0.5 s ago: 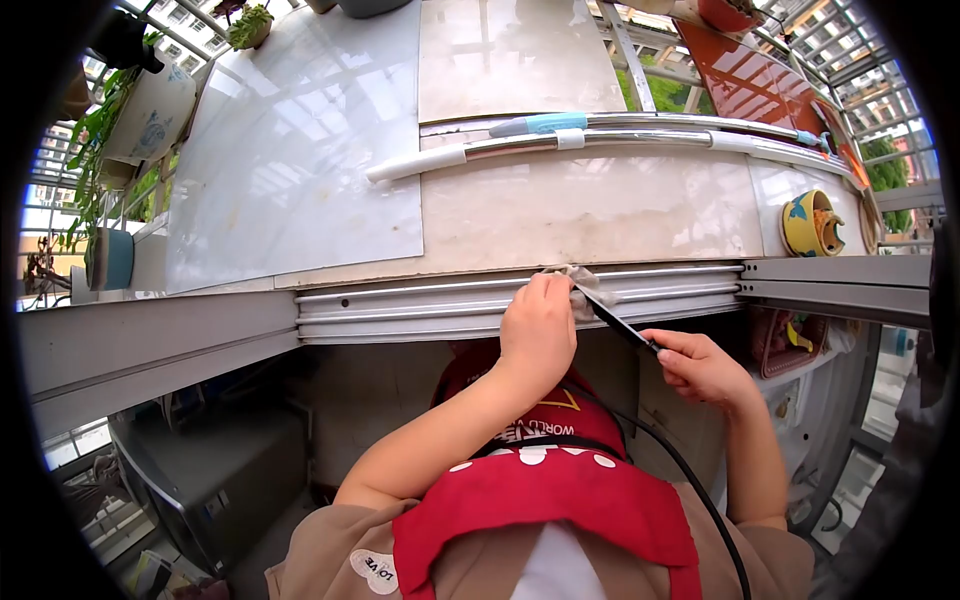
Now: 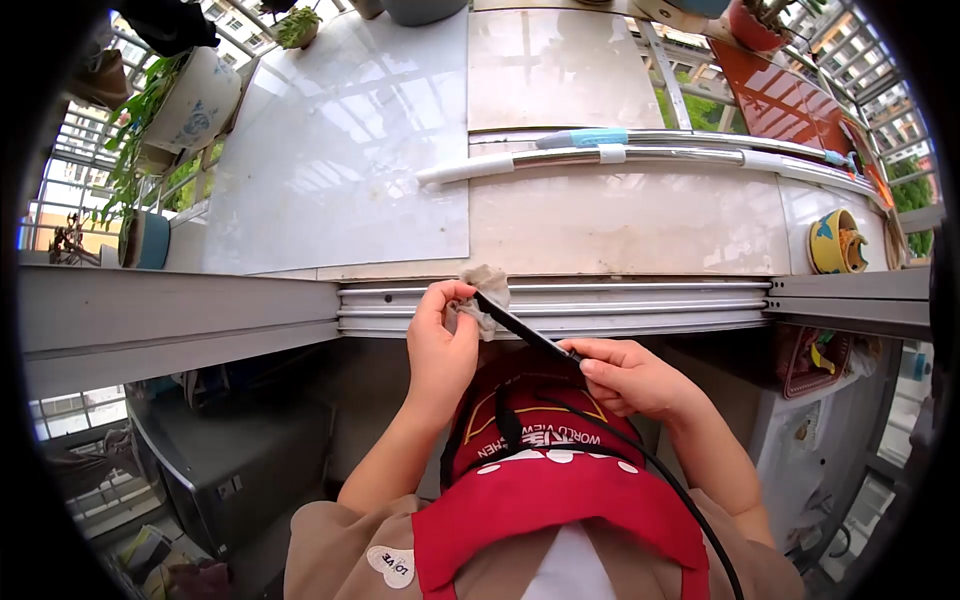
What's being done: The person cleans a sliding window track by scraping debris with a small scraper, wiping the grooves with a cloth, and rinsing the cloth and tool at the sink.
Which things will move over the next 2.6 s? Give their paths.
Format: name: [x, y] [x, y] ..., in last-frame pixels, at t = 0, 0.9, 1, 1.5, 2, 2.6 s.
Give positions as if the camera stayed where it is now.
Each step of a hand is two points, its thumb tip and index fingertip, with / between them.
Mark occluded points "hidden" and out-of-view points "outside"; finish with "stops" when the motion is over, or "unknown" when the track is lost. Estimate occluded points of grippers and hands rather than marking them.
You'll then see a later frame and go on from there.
small black scraper: [528, 331] [449, 288] [400, 287] [389, 289] [377, 293] [372, 285]
crumpled beige cloth: [482, 298] [402, 297] [353, 296] [349, 294] [339, 297] [353, 293]
left hand: [466, 313]/[471, 292] [416, 321]/[411, 301] [391, 321]/[388, 303] [399, 325]/[398, 309] [374, 327]/[372, 313] [381, 335]/[383, 324]
right hand: [581, 371]/[551, 358] [463, 297]/[466, 288] [422, 297]/[426, 287] [430, 301]/[432, 289] [412, 309]/[391, 296] [425, 292]/[401, 284]

